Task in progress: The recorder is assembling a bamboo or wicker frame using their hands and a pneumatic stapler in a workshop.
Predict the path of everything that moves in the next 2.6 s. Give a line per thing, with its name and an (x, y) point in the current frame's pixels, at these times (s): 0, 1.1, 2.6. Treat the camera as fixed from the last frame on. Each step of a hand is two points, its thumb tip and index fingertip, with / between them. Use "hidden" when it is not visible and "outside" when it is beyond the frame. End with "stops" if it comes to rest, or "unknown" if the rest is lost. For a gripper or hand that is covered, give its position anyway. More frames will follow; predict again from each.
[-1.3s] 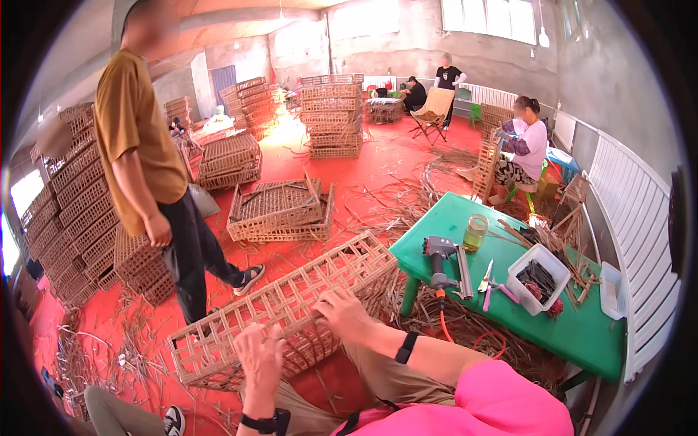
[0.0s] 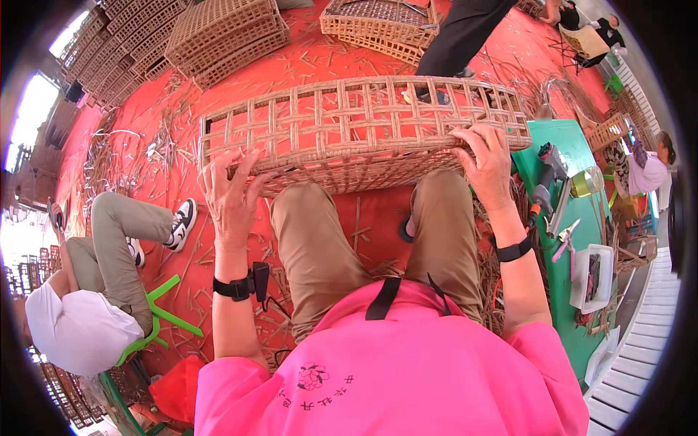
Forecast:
woven wicker basket frame: (365, 133) (365, 130) (371, 120)
left hand: (266, 178)/(255, 153) (375, 162)/(375, 137) (354, 148)/(359, 137)
right hand: (458, 152)/(459, 133) (408, 158)/(412, 141) (393, 151)/(393, 141)

